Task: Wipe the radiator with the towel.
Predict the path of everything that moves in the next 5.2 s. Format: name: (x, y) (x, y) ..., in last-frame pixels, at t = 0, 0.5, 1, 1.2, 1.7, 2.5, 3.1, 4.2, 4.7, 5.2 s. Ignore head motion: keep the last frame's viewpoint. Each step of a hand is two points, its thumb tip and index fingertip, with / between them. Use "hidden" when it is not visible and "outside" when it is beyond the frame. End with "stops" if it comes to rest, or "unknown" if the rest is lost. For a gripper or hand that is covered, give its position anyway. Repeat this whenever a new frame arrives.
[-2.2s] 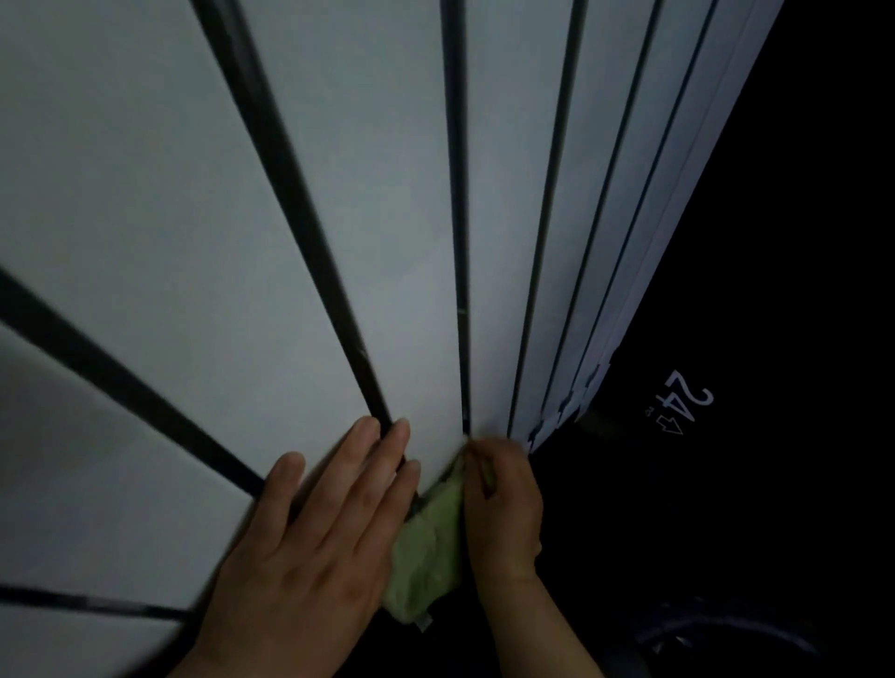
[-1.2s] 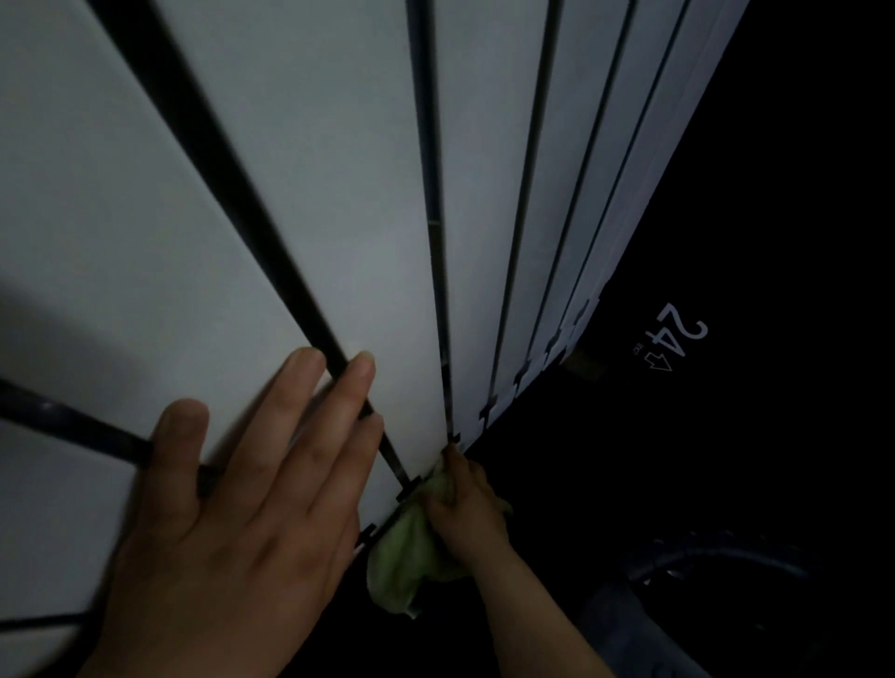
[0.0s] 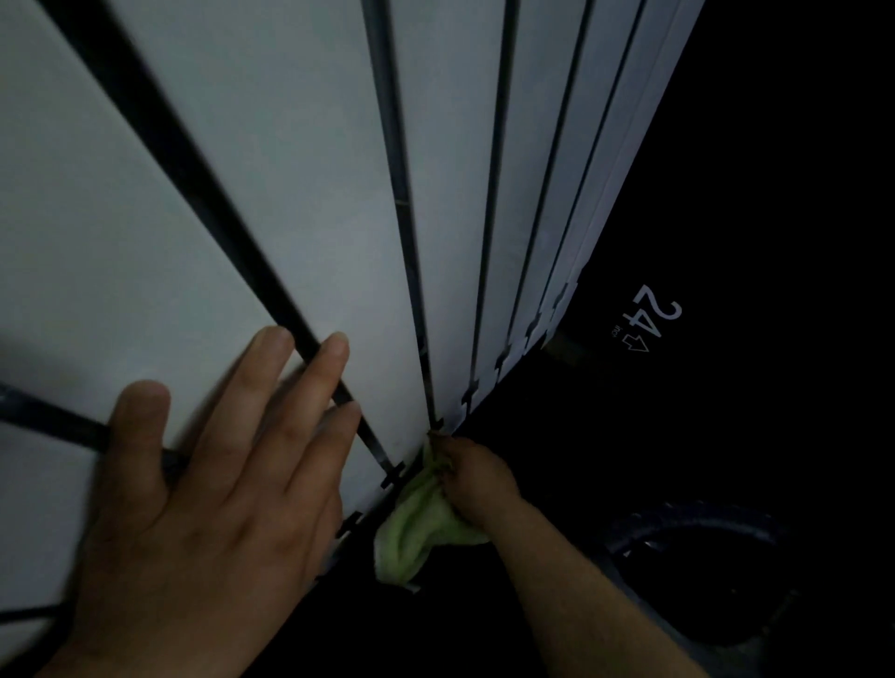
green towel: (415, 519) (418, 516) (360, 563) (342, 585) (333, 556) (210, 507) outside hidden hidden hidden
left hand: (323, 454)/(330, 384) (322, 460)/(328, 389) (284, 526)/(305, 448) (217, 556)/(240, 463) (154, 532)/(154, 404) (119, 560)/(86, 404) unknown
right hand: (435, 465)/(426, 429) (435, 456)/(431, 439) (382, 468)/(392, 466) (372, 472)/(376, 459) (373, 428)/(378, 409) (164, 200)/(200, 212) unknown

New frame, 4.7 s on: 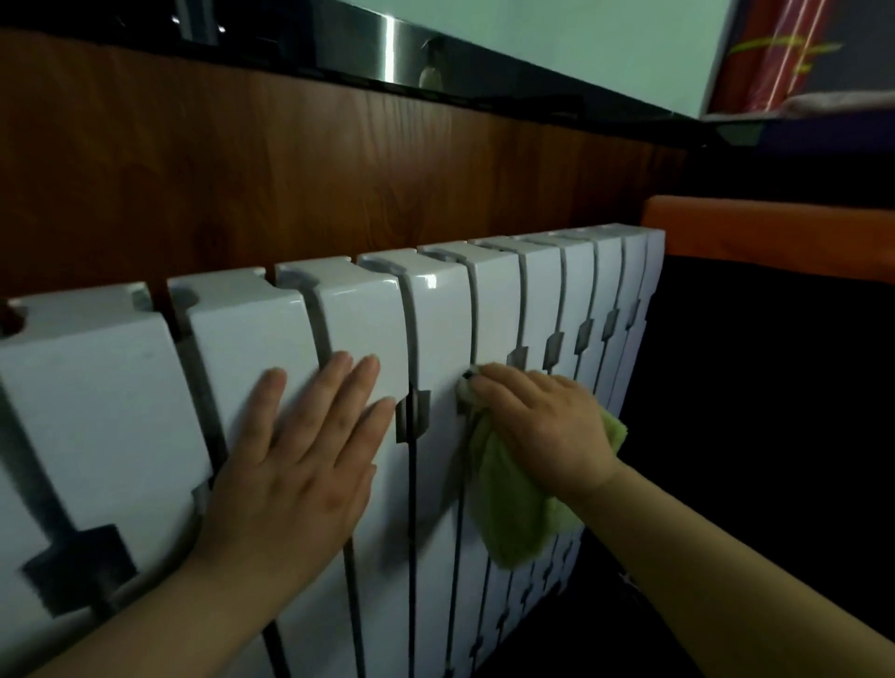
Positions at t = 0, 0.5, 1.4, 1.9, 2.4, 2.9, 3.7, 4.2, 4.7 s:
green towel: (517, 496) (503, 518) (482, 508) (476, 478) (455, 420) (456, 422) (450, 493) (433, 536) (432, 593)
left hand: (374, 443)/(375, 367) (370, 450)/(381, 370) (355, 437)/(382, 376) (357, 438)/(379, 374) (358, 441)/(362, 384) (356, 434)/(362, 384) (365, 429)/(366, 382) (371, 431)/(366, 384) (377, 436)/(375, 381)
right hand: (491, 453)/(472, 388) (462, 405)/(446, 375) (467, 406)/(453, 381) (480, 329)/(484, 325) (476, 289)/(472, 287) (474, 286)/(468, 281) (471, 373)/(468, 372) (465, 428)/(465, 409) (463, 497)/(461, 484)

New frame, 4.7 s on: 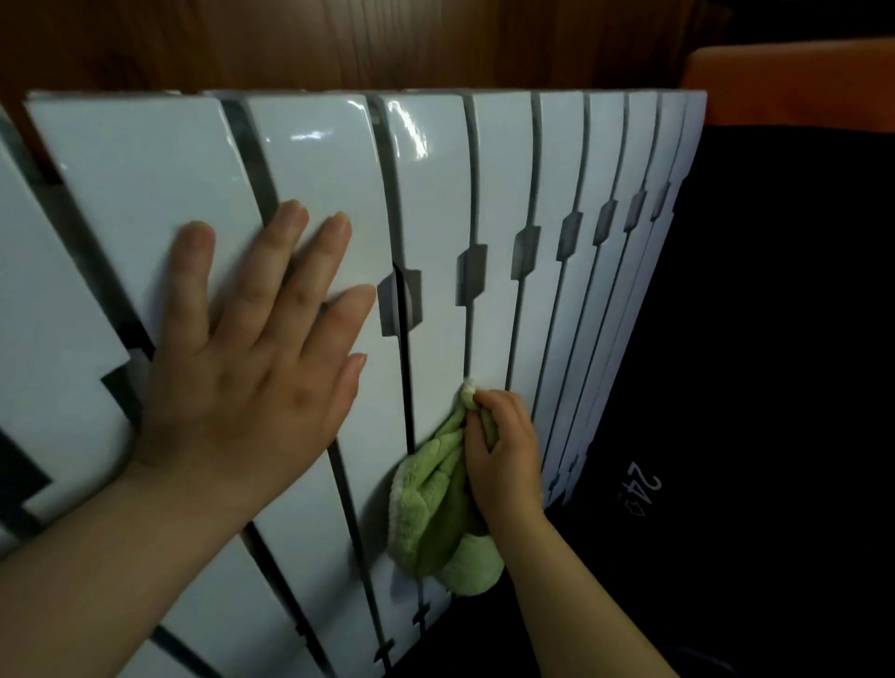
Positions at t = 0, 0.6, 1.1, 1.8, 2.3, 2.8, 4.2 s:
green towel: (436, 503) (430, 577) (431, 634) (419, 650) (446, 657) (434, 645) (427, 643)
left hand: (357, 323)/(351, 255) (396, 566)/(417, 506) (394, 559)/(403, 504) stops
right hand: (468, 407)/(465, 393) (460, 514)/(459, 500) (460, 569)/(457, 560) (441, 609)/(444, 578) (454, 604)/(449, 572) (450, 605)/(442, 579) (454, 607)/(455, 571)

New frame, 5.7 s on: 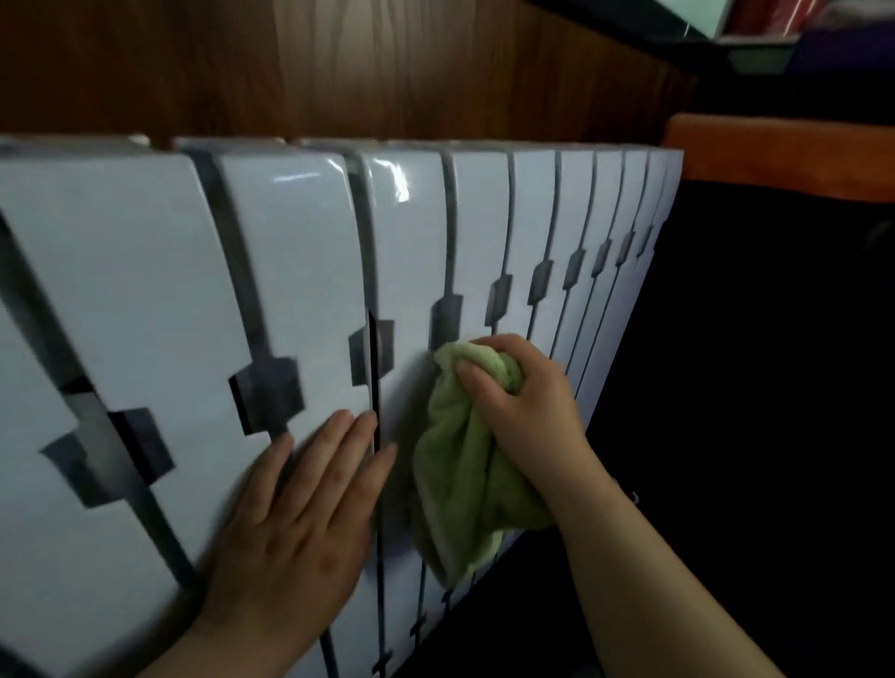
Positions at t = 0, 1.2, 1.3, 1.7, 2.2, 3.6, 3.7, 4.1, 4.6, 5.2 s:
green towel: (464, 461) (457, 470) (470, 458) (587, 371) (472, 453) (463, 371) (455, 379) (452, 351) (439, 416) (450, 485)
left hand: (362, 490)/(377, 425) (348, 392)/(367, 326) (355, 390)/(363, 326) (371, 403)/(365, 327) (312, 316)/(291, 219) (312, 315)/(291, 209) (310, 315)/(293, 215) (311, 318)/(296, 215) (311, 319)/(300, 214) (345, 430)/(343, 362)
right hand: (455, 359)/(459, 356) (443, 365)/(416, 331) (455, 348)/(420, 326) (471, 358)/(435, 353) (442, 323)/(460, 296) (493, 244)/(489, 238) (470, 237)/(462, 220) (467, 188)/(460, 169) (446, 297)/(438, 267) (461, 373)/(456, 359)

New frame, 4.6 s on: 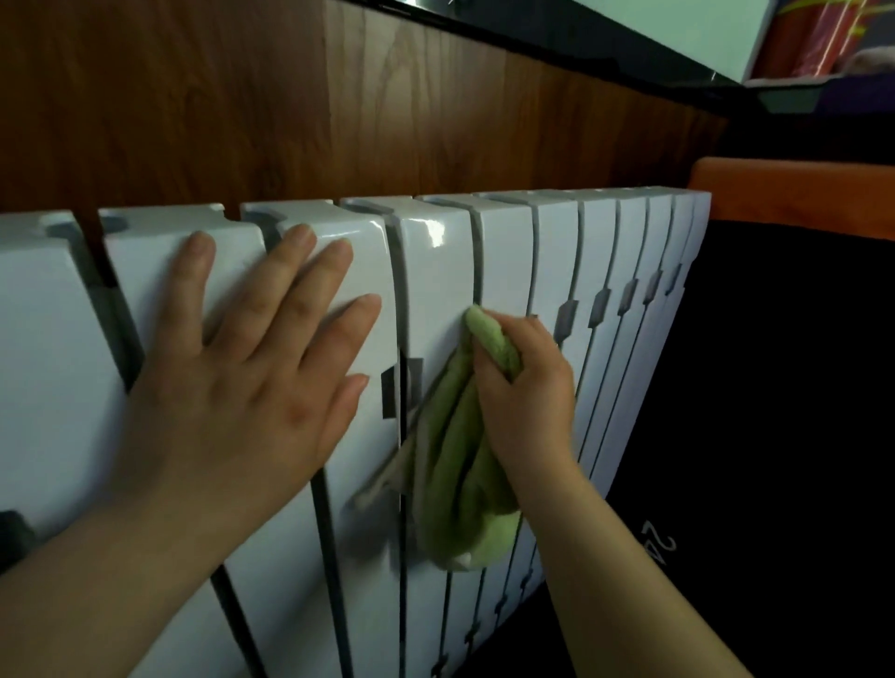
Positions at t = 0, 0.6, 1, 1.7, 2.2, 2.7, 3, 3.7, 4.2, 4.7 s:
green towel: (463, 450) (472, 519) (538, 558) (516, 577) (598, 594) (566, 611) (533, 572) (492, 514) (477, 513) (469, 531)
left hand: (349, 358)/(344, 267) (375, 461)/(375, 397) (544, 541)/(513, 527) (507, 454)/(498, 421) (533, 516)/(501, 435) (571, 484)/(558, 493) (540, 496)/(528, 491) (416, 482)/(407, 425) (407, 488)/(406, 422) (404, 487)/(404, 420)
right hand: (472, 336)/(465, 308) (485, 408)/(480, 396) (545, 440)/(543, 437) outside/(548, 515) (639, 519)/(637, 512) (622, 504)/(604, 487) (570, 449)/(572, 463) (477, 373)/(481, 362) (480, 380)/(474, 356) (464, 433)/(470, 432)

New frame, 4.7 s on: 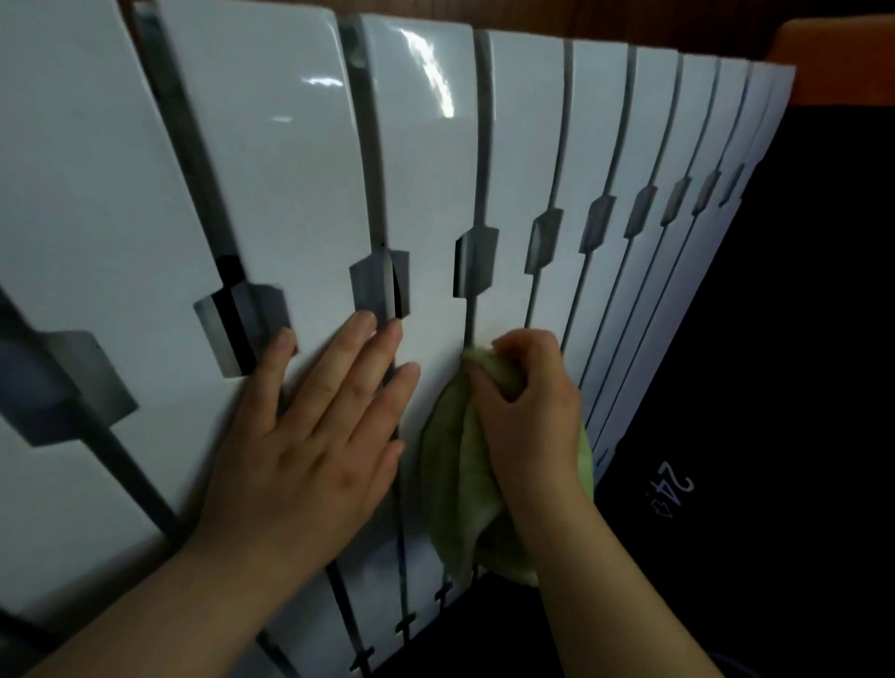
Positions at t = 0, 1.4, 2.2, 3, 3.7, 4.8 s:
green towel: (470, 468) (448, 491) (433, 541) (431, 621) (438, 634) (443, 546)
left hand: (392, 416)/(392, 338) (388, 407)/(391, 344) (383, 414)/(396, 359) (383, 565)/(385, 501) (377, 568)/(386, 508) (295, 549)/(326, 484)
right hand: (468, 358)/(474, 355) (470, 424)/(469, 408) (456, 480)/(457, 464) (448, 579)/(444, 568) (457, 594)/(451, 581) (472, 470)/(470, 451)

